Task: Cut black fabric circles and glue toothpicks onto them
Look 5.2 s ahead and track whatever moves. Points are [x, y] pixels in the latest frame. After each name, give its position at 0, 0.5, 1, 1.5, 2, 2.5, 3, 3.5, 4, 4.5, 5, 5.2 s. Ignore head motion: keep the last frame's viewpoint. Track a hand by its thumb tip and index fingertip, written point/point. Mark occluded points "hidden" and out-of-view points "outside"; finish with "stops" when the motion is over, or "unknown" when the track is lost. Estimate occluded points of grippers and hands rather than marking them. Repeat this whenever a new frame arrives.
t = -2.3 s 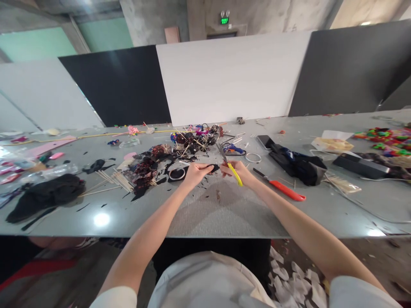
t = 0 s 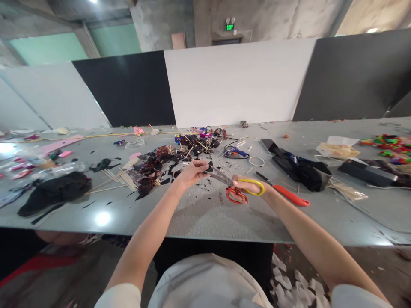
scissors with red and yellow handles: [235, 186] [234, 185] [241, 167] [235, 168] [226, 176] [230, 173] [230, 172] [234, 168] stops
small black fabric circle: [210, 167] [211, 166] [215, 164] [218, 166] [217, 179] [218, 176] [219, 176] [214, 166] [215, 169] stops
left hand: [209, 166]/[208, 165] [210, 168]/[209, 166] [214, 163]/[212, 162] [217, 166]/[215, 165] [222, 179]/[222, 177] [220, 174]/[220, 174] [221, 175]/[221, 173] [214, 164]/[215, 164] stops
right hand: [233, 183]/[242, 202] [231, 183]/[241, 201] [226, 167]/[228, 169] [221, 171]/[223, 172] [221, 180]/[225, 181] [222, 177]/[223, 176] [221, 176]/[224, 176] [229, 170]/[235, 168] [232, 172]/[238, 169] stops

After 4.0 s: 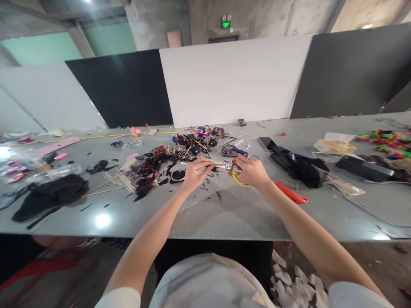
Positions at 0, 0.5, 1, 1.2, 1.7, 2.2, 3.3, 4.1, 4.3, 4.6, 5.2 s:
scissors with red and yellow handles: [232, 169] [232, 169] [232, 168] [232, 168] [233, 168] [232, 168] [235, 173] [248, 175] stops
left hand: [214, 166]/[216, 166] [213, 166]/[215, 165] [213, 166]/[215, 165] [213, 166]/[215, 165] [213, 166]/[214, 165] [213, 166]/[214, 165] [215, 166]/[214, 167] [216, 168]/[216, 177] [212, 164]/[213, 177] [211, 163]/[215, 171] [212, 163]/[212, 173]
right hand: [230, 170]/[237, 168] [231, 171]/[237, 168] [231, 171]/[236, 167] [231, 171]/[236, 167] [231, 171]/[236, 167] [231, 171]/[236, 167] [232, 171]/[236, 169] [219, 174]/[218, 173] [220, 171]/[218, 172] [220, 167]/[220, 170] [222, 165]/[222, 171]

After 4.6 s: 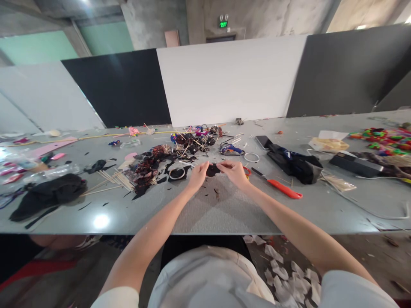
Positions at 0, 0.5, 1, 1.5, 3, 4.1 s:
scissors with red and yellow handles: [245, 172] [245, 172] [245, 172] [245, 172] [236, 171] [236, 159]
left hand: [209, 161]/[213, 169] [209, 161]/[209, 171] [208, 161]/[203, 174] [208, 161]/[204, 173] [211, 162]/[211, 162] [207, 160]/[207, 160]
right hand: [218, 165]/[217, 168] [219, 163]/[219, 168] [218, 164]/[219, 170] [218, 165]/[219, 173] [236, 172]/[245, 170] [227, 164]/[237, 162]

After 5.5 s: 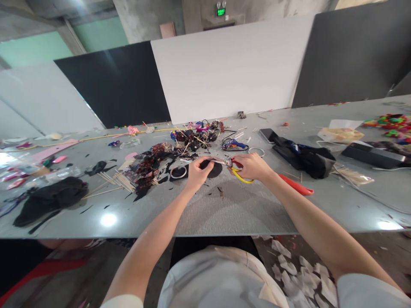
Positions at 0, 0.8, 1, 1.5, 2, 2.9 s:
scissors with red and yellow handles: [235, 168] [235, 167] [235, 167] [236, 161] [236, 163] [241, 160]
left hand: [213, 162]/[215, 160] [214, 162]/[214, 161] [214, 161]/[214, 161] [213, 160]/[213, 160] [214, 164]/[216, 166] [216, 166]/[217, 171]
right hand: [230, 169]/[237, 167] [230, 168]/[238, 169] [231, 168]/[238, 169] [233, 160]/[242, 164] [233, 165]/[241, 166] [240, 161]/[248, 162]

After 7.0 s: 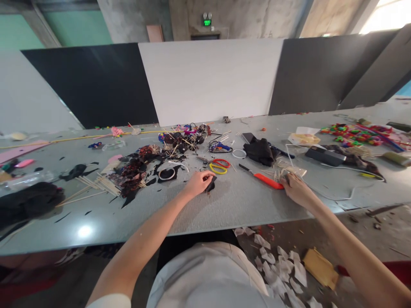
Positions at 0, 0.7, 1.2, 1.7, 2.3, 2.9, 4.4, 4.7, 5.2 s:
small black fabric circle: [210, 183] [210, 183] [209, 183] [209, 183] [209, 183] [209, 183] [205, 175] [201, 172] [200, 170]
red-handled knife: [263, 178] [263, 178] [263, 178] [263, 178] [263, 178] [263, 178] [249, 173] [254, 172] [254, 172]
bunch of toothpicks: [280, 171] [277, 168] hidden hidden hidden hidden hidden hidden [212, 190]
left hand: [212, 177]/[216, 178] [211, 177]/[215, 178] [210, 176]/[214, 177] [211, 176]/[215, 177] [211, 176]/[215, 177] [211, 177]/[214, 177] [205, 169]/[208, 169] [200, 165]/[202, 165] [198, 164]/[199, 160]
right hand: [281, 179]/[281, 179] [266, 173]/[274, 172] unknown

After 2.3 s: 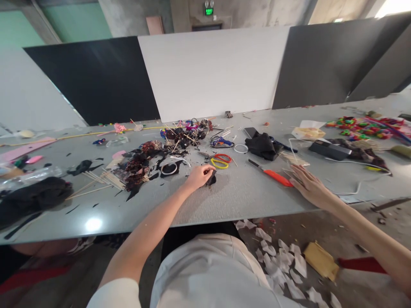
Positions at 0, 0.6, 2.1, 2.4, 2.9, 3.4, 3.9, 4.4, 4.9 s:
small black fabric circle: [211, 178] [211, 178] [207, 170] [203, 167] [201, 165] [215, 172] [202, 165] stops
red-handled knife: [272, 175] [272, 175] [250, 168] [256, 167] stops
bunch of toothpicks: hidden hidden hidden hidden [214, 184] [233, 179] [220, 173] [219, 166] [221, 165]
left hand: [213, 171]/[216, 172] [212, 171]/[216, 172] [207, 164]/[210, 164] [201, 160]/[204, 160] [200, 159]/[201, 155] [215, 166]/[215, 166] [201, 158]/[202, 161] [201, 157]/[203, 160] [202, 159]/[203, 154]
right hand: [292, 181]/[289, 168] [295, 192]/[293, 177] [235, 196]/[235, 178] [222, 195]/[219, 180] [217, 189]/[210, 173] [219, 174]/[219, 174] [218, 170]/[219, 171] [225, 168]/[222, 168] [231, 161]/[227, 161]

